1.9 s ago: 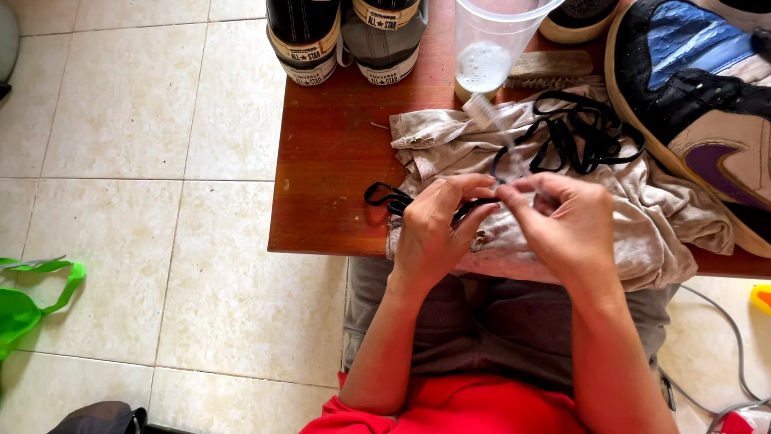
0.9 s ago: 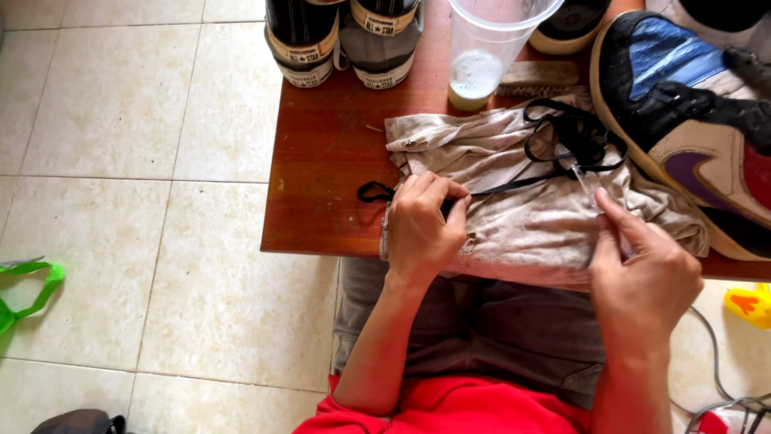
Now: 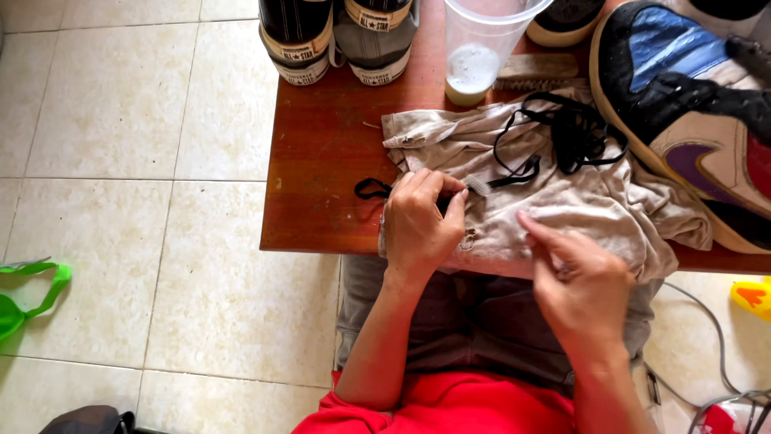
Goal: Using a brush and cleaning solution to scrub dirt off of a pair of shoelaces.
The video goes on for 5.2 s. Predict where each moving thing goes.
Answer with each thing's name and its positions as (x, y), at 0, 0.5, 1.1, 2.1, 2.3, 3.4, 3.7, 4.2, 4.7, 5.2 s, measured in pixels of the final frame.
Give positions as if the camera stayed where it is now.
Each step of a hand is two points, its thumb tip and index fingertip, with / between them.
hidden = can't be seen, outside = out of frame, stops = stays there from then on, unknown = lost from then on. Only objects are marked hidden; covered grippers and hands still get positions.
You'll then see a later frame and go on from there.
clear plastic toothbrush: (524, 227) (557, 206) (590, 170) (562, 165) (535, 215) (591, 195) (578, 197) (572, 198) (525, 218) (498, 171)
left hand: (460, 194)/(456, 195) (462, 194)/(458, 196) (466, 183)/(464, 185) (473, 187)/(478, 182) (471, 186)/(472, 184) (469, 186)/(466, 188) (469, 189)/(466, 190) (468, 188)/(466, 189) (467, 188)/(466, 187) (490, 199)/(483, 188)
right hand: (534, 242)/(525, 210) (561, 228)/(564, 196) (602, 189)/(603, 156) (567, 181)/(570, 140) (539, 232)/(533, 198) (614, 217)/(612, 179) (583, 213)/(592, 184) (593, 225)/(590, 184) (534, 233)/(523, 205) (496, 196)/(498, 168)

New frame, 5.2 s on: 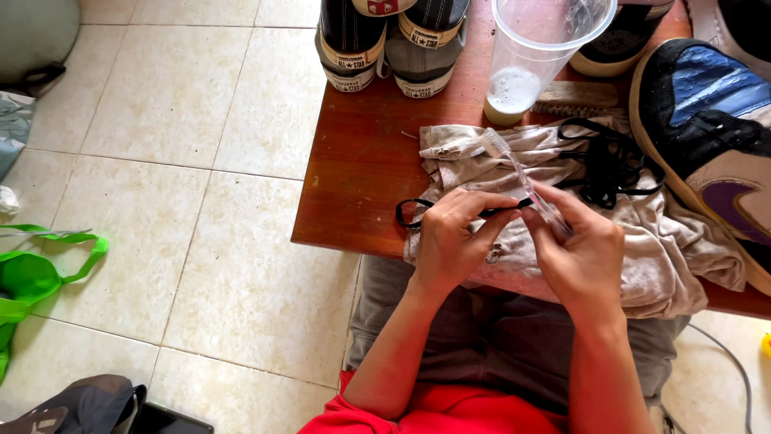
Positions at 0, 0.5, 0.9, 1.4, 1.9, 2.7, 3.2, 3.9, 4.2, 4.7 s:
clear plastic toothbrush: (530, 188) (638, 143) (536, 234) (557, 235) (607, 218) (615, 218) (557, 240) (597, 224) (552, 236) (580, 232)
left hand: (519, 213)/(514, 203) (503, 203)/(500, 199) (491, 210)/(487, 215) (493, 209)/(487, 218) (491, 209)/(485, 218) (492, 206)/(487, 215) (492, 209)/(486, 217) (501, 203)/(498, 203) (501, 208)/(503, 201) (495, 212)/(499, 209)
right hand: (525, 212)/(530, 185) (625, 163)/(628, 159) (546, 251)/(539, 220) (568, 256)/(563, 220) (617, 230)/(626, 201) (616, 243)/(618, 207) (560, 251)/(558, 223) (602, 243)/(610, 211) (562, 249)/(556, 219) (594, 255)/(588, 215)

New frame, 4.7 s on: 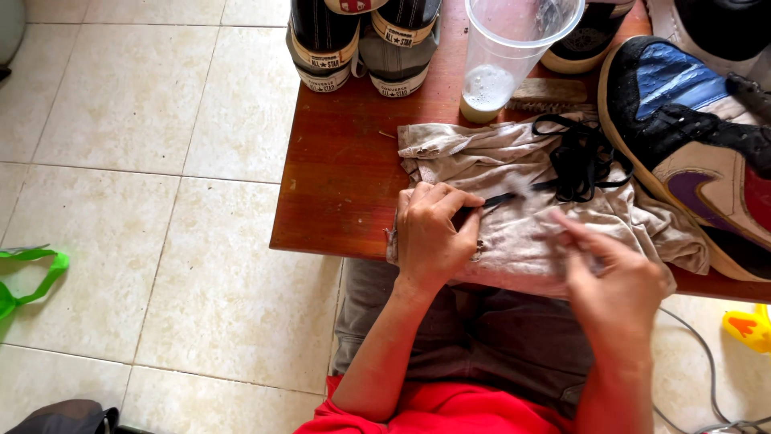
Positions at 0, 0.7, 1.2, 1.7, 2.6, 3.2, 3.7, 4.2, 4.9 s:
clear plastic toothbrush: (558, 227) (544, 226) (501, 186) (531, 162) (532, 238) (574, 220) (536, 243) (554, 233) (546, 236)
left hand: (475, 210)/(479, 207) (476, 207)/(476, 197) (491, 207)/(493, 200) (488, 203)/(485, 194) (474, 206)/(468, 215) (475, 205)/(477, 201) (471, 213)/(486, 205) (464, 222)/(466, 204) (464, 212)/(461, 194)
right hand: (571, 248)/(564, 210) (559, 245)/(553, 212) (496, 202)/(496, 188) (539, 176)/(534, 171) (544, 254)/(538, 220) (586, 239)/(589, 206) (545, 256)/(541, 226) (564, 250)/(560, 213) (556, 249)/(557, 216)

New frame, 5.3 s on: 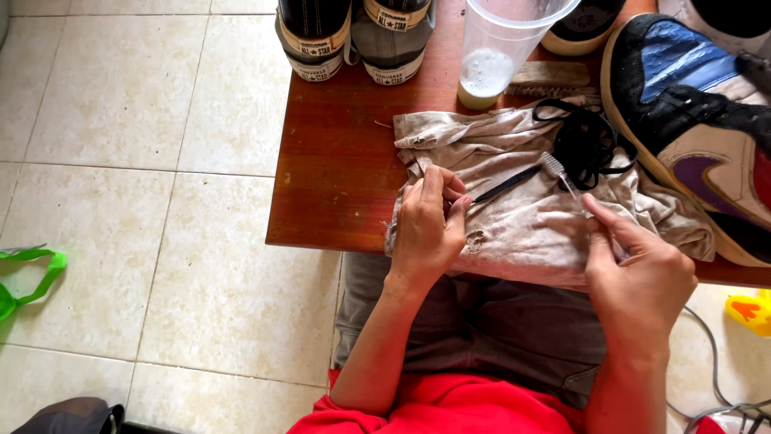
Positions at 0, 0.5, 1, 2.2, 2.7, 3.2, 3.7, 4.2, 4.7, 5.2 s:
clear plastic toothbrush: (584, 209) (544, 230) (572, 216) (640, 22) outside outside outside (501, 40) stops
wooden scrub brush: (548, 78) (548, 78) (548, 78) (548, 78) (548, 78) (548, 78) (548, 78) (548, 78) (583, 49) (596, 171)
left hand: (462, 202)/(457, 193) (461, 197)/(452, 190) (450, 190)/(438, 184) (540, 162)/(560, 128) (539, 162)/(553, 131) (537, 161)/(551, 132) (534, 157)/(546, 132) (500, 132)/(508, 110) (503, 131)/(512, 118) (522, 159)/(514, 129)
right hand: (600, 231)/(601, 193) (549, 243)/(545, 211) (586, 237)/(585, 197) (672, 17)/(683, 2) outside outside outside outside (578, 82)/(592, 20) (564, 180)/(598, 152)

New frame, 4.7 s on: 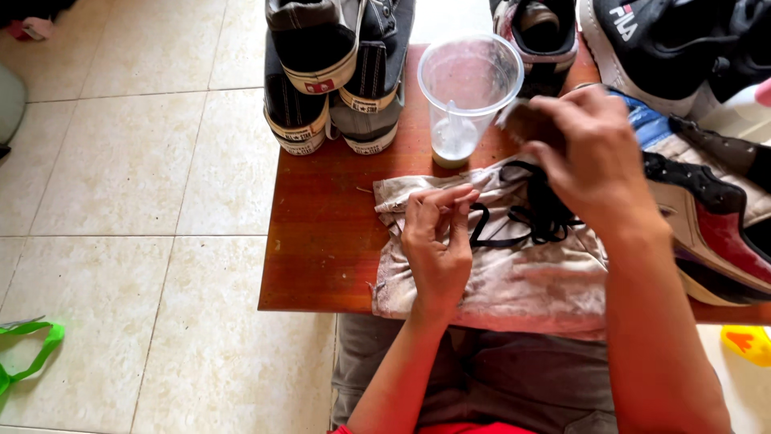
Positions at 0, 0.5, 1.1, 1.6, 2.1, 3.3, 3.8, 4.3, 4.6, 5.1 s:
black shoelaces: (538, 212) (528, 212) (494, 239) (497, 239) (501, 245) (508, 248) (507, 256) (502, 247) stops
wooden scrub brush: (530, 123) (559, 225) (509, 316) (570, 244) (536, 308) (543, 306) (537, 320) (539, 314) stops
left hand: (465, 201)/(470, 190) (485, 223)/(476, 196) (453, 229)/(448, 226) (497, 248)/(500, 243) (497, 252)/(493, 250) (514, 257)/(506, 259) (503, 256)/(500, 257) (505, 274)/(485, 271) (497, 265)/(482, 259) (525, 273)/(513, 260)
right hand: (530, 150)/(533, 100) (531, 235)/(559, 207) (494, 329)/(477, 301) (545, 249)/(560, 213) (513, 309)/(505, 281) (508, 318)/(509, 286) (504, 334)/(502, 312) (510, 323)/(508, 307) (512, 326)/(510, 310) (506, 330)/(514, 287)

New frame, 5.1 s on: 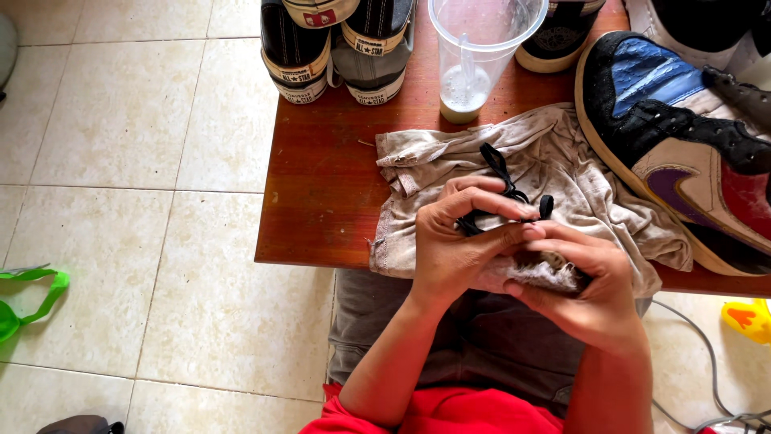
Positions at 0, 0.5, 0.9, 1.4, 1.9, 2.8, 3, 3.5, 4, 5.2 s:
black shoelaces: (506, 199) (504, 193) (492, 197) (532, 211) (519, 217) (423, 204) (408, 199) (383, 218) (401, 195) (478, 204)
wooden scrub brush: (542, 272) (711, 248) (626, 213) (645, 217) (654, 229) (587, 191) (585, 172) (524, 188) (581, 150) (632, 186)
left hand: (534, 226)/(522, 211) (476, 214)/(470, 194) (457, 192)/(479, 178) (535, 224)/(541, 175) (425, 202)/(465, 202) (317, 213)/(309, 183) (270, 205)/(297, 192) (238, 223)/(265, 217) (246, 214)/(262, 208) (412, 212)/(397, 214)
right hand: (508, 288)/(520, 244) (746, 217)/(764, 168) (577, 209)/(620, 157) (583, 205)/(608, 187) (598, 217)/(612, 196) (553, 178)/(551, 168) (570, 167)/(557, 148) (494, 200)/(493, 180) (553, 156)/(561, 143) (585, 191)/(597, 174)

